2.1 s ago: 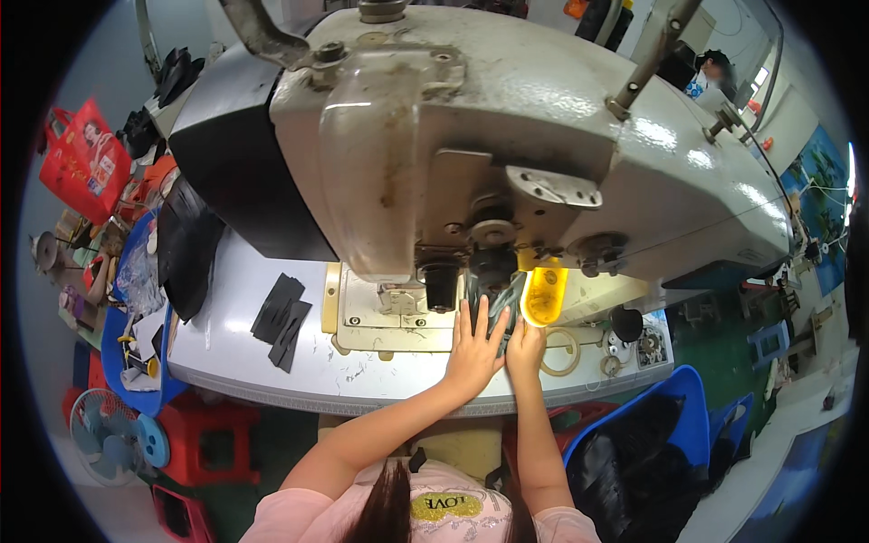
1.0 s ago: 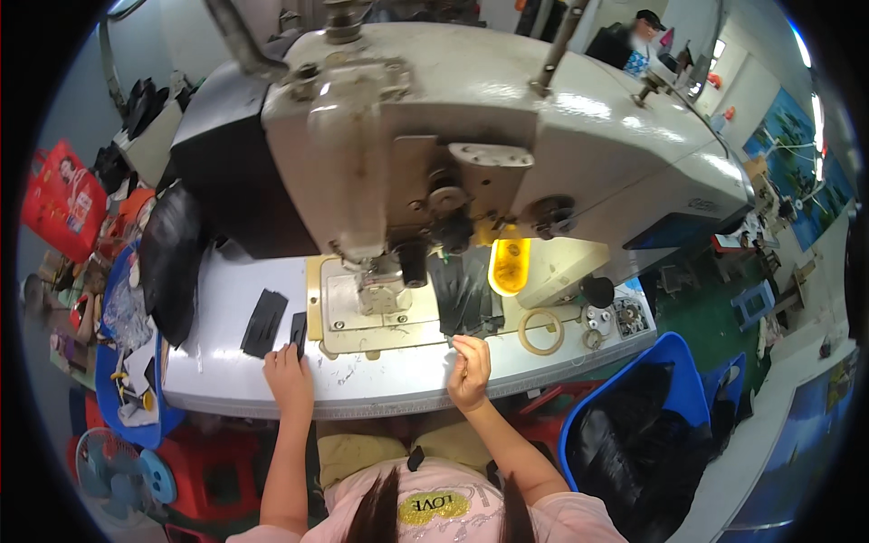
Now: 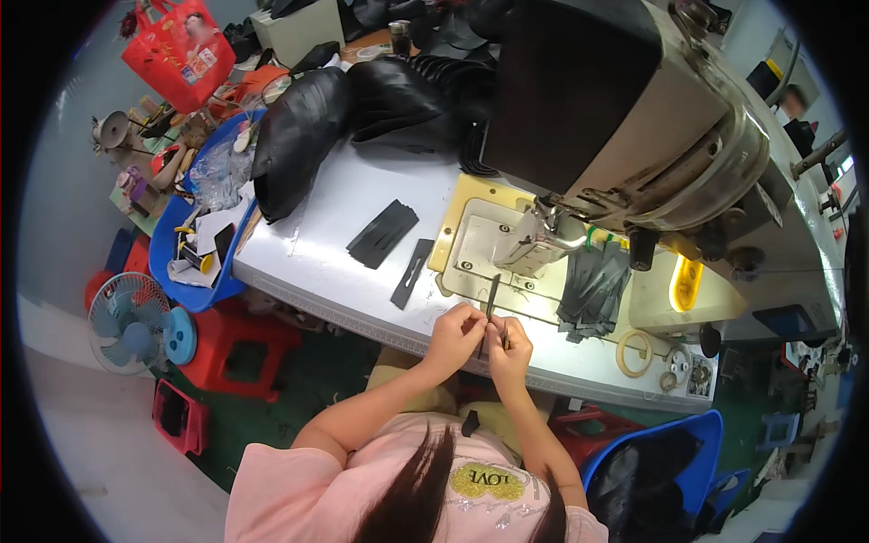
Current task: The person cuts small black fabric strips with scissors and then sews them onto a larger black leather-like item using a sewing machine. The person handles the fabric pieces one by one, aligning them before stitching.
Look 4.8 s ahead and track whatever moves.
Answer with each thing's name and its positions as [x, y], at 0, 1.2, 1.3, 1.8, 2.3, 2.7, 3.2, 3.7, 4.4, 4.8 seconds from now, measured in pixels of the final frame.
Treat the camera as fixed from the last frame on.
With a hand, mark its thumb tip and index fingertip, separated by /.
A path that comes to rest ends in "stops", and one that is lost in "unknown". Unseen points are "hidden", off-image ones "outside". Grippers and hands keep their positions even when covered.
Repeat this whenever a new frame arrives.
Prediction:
small thread snips: [505, 335] [503, 352] [503, 352] [510, 354] [509, 360] [501, 346] [504, 350] hidden hidden [509, 319]
black fabric strip: [490, 311] [493, 329] [494, 330] [496, 327] [498, 333] [492, 319] [495, 328] [480, 310] hidden hidden
black fabric strip: [411, 273] [411, 273] [411, 273] [411, 273] [411, 273] [411, 273] [411, 273] [411, 273] [410, 266] [432, 276]
left hand: [484, 321]/[481, 321] [489, 342]/[486, 343] [489, 342]/[487, 343] [488, 342]/[485, 342] [490, 346]/[484, 345] [493, 329]/[484, 329] [490, 333]/[480, 336] [471, 306]/[465, 314] [405, 283]/[398, 275] [417, 279]/[416, 281]
right hand: [491, 328]/[492, 319] [490, 345]/[503, 342] [491, 345]/[503, 342] [498, 346]/[504, 342] [502, 352]/[505, 349] [494, 339]/[497, 336] [497, 342]/[501, 343] [526, 337]/[524, 338] [583, 270]/[586, 268] [505, 315]/[507, 305]

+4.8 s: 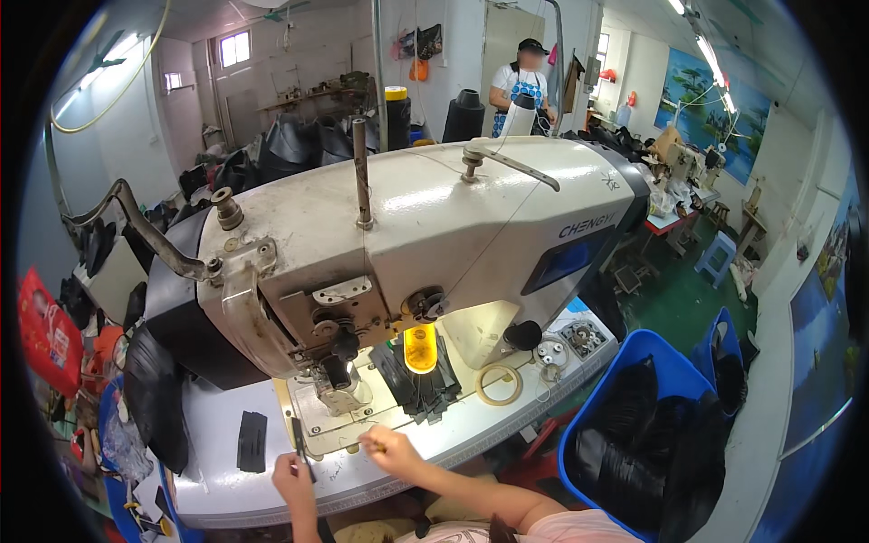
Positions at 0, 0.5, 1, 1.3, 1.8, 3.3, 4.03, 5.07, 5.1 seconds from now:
small thread snips: [375, 444] [364, 462] [359, 464] [361, 462] [364, 465] [380, 464] hidden [397, 441] [397, 441]
black fabric strip: [303, 451] [343, 449] [344, 448] [347, 446] [348, 451] [354, 457] [404, 423] hidden hidden
left hand: [297, 459]/[298, 461] [348, 458]/[349, 458] [354, 460]/[353, 458] [355, 462]/[355, 457] [357, 467]/[358, 461] [359, 460]/[357, 469] [403, 415]/[395, 427] [288, 452]/[280, 450] [285, 450]/[279, 450]
right hand: [369, 443]/[364, 435] [359, 461]/[358, 454] [362, 465]/[360, 453] [365, 464]/[362, 453] [364, 465]/[366, 458] [366, 469]/[370, 466] [417, 369]/[424, 371] [384, 438]/[386, 438] [383, 439]/[385, 439]

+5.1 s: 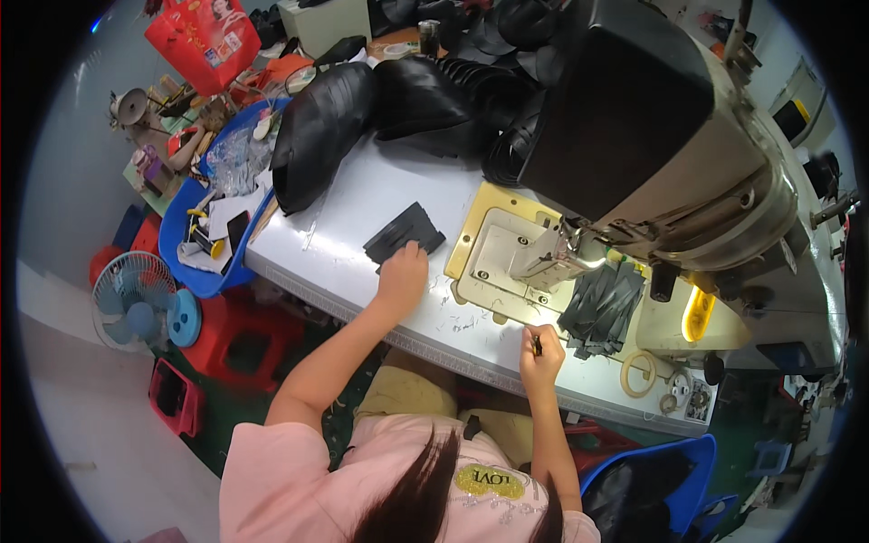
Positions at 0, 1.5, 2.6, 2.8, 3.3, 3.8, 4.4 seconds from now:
small thread snips: [536, 346] [517, 362] [518, 361] [520, 363] [577, 335] [624, 308] [561, 335]
black fabric strip: hidden [504, 339] [500, 344] [504, 343] [491, 325] hidden hidden
left hand: [422, 267]/[418, 262] [500, 351]/[495, 351] [493, 354]/[488, 355] [495, 354]/[491, 353] [500, 321]/[491, 327] [581, 307]/[578, 287] [416, 262]/[413, 258]
right hand: [527, 334]/[529, 336] [506, 355]/[514, 353] [503, 356]/[508, 358] [506, 356]/[509, 358] [577, 346]/[573, 354] [616, 301]/[616, 306] [550, 327]/[552, 328]

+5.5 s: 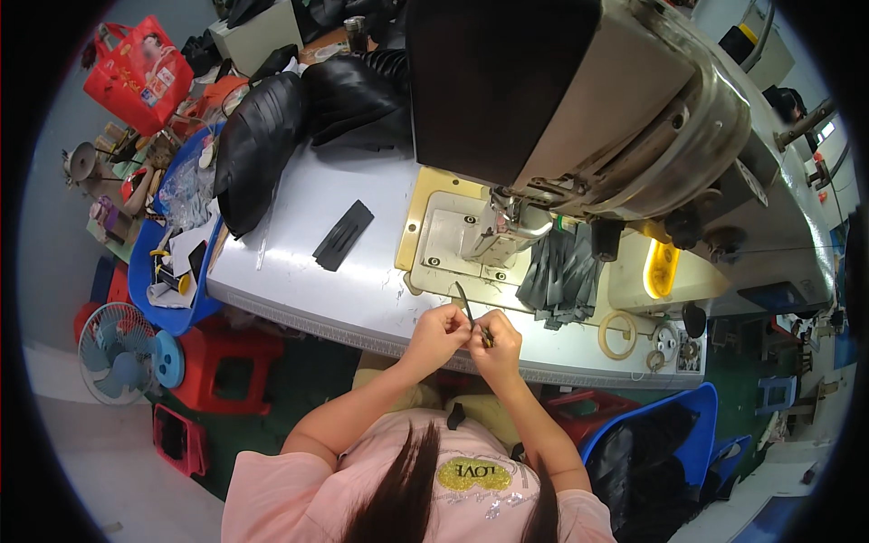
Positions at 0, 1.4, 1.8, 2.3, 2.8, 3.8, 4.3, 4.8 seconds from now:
small thread snips: [486, 335] [496, 339] [514, 335] [603, 296] [580, 332] [547, 334] [484, 329] [488, 334]
black fabric strip: [470, 316] [475, 322] [493, 319] [503, 317] hidden hidden hidden hidden
black fabric strip: hidden hidden hidden hidden hidden [365, 253] [466, 302] [468, 308]
left hand: [466, 326]/[465, 329] [477, 330]/[466, 333] [493, 327]/[478, 332] [502, 303]/[487, 309] [474, 283]/[473, 261] [372, 269]/[369, 264] [461, 313]/[462, 315] [466, 322]/[467, 324]
right hand: [475, 326]/[480, 326] [480, 333]/[482, 334] [495, 331]/[495, 333] [586, 292]/[586, 293] [573, 316]/[573, 311] [540, 323]/[540, 317] [471, 319]/[474, 311] [476, 325]/[482, 322]

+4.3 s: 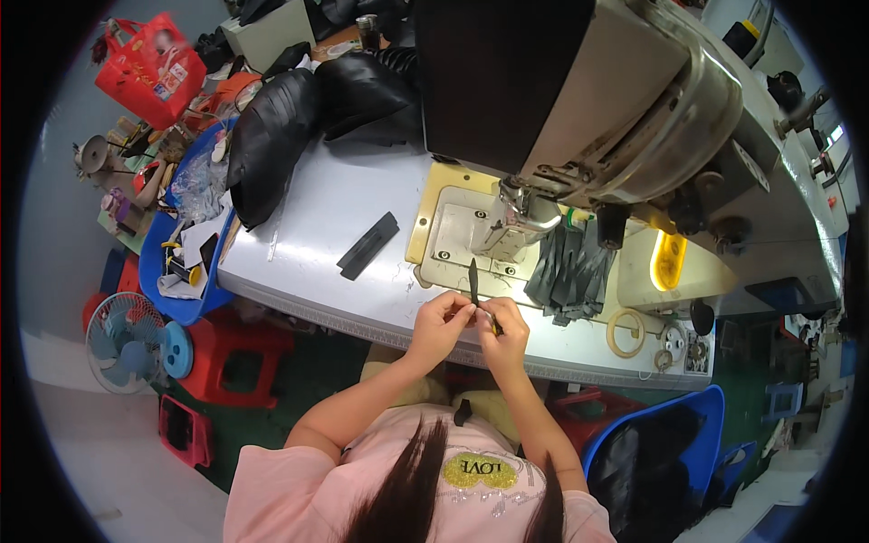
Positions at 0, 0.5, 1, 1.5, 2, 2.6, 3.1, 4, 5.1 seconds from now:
small thread snips: [493, 323] [497, 328] [503, 332] [483, 325] [476, 331] [478, 330] [472, 330] [483, 329] [499, 332]
black fabric strip: [475, 296] [478, 302] [487, 308] [466, 307] [465, 311] [467, 311] [464, 310] [469, 316] [485, 313]
left hand: [470, 307]/[471, 309] [475, 316]/[476, 318] [485, 322]/[480, 324] [465, 319]/[462, 322] [463, 323]/[462, 324] [463, 322]/[463, 323] [464, 323]/[463, 324] [466, 324]/[465, 327] [480, 326]/[473, 329]
right hand: [480, 313]/[483, 305] [485, 319]/[490, 316] [491, 322]/[497, 322] [474, 322]/[477, 320] [471, 327]/[479, 325] [473, 328]/[479, 325] [468, 328]/[476, 324] [474, 327]/[478, 326] [487, 329]/[489, 331]

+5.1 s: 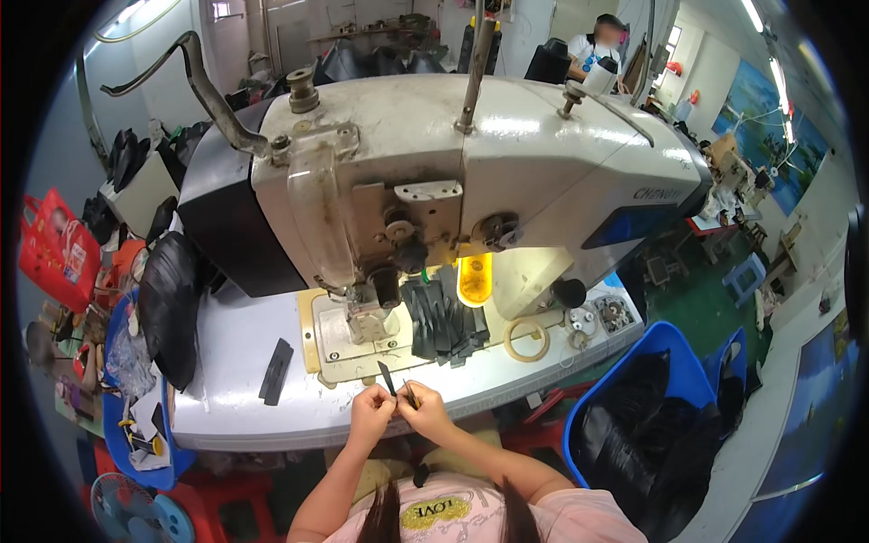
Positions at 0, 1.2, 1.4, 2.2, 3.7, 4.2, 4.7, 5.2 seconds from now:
small thread snips: [410, 398] [491, 329] [462, 349] [390, 389] [402, 396] [404, 396] [409, 400] [438, 395]
black fabric strip: hidden [271, 371] [275, 367] [361, 382] [376, 389] [379, 397] [381, 391] [409, 389]
left hand: [393, 400]/[389, 405] [348, 369]/[341, 363] [286, 377]/[278, 373] [366, 392]/[369, 393] [383, 400]/[381, 402] [382, 404]/[381, 406] [391, 399]/[383, 405] [408, 395]/[401, 396]
right hand: [399, 400]/[402, 401] [474, 326]/[473, 325] [448, 342]/[447, 345] [375, 388]/[378, 386] [390, 395]/[391, 394] [388, 399]/[393, 400] [394, 401]/[396, 400] [419, 394]/[422, 396]

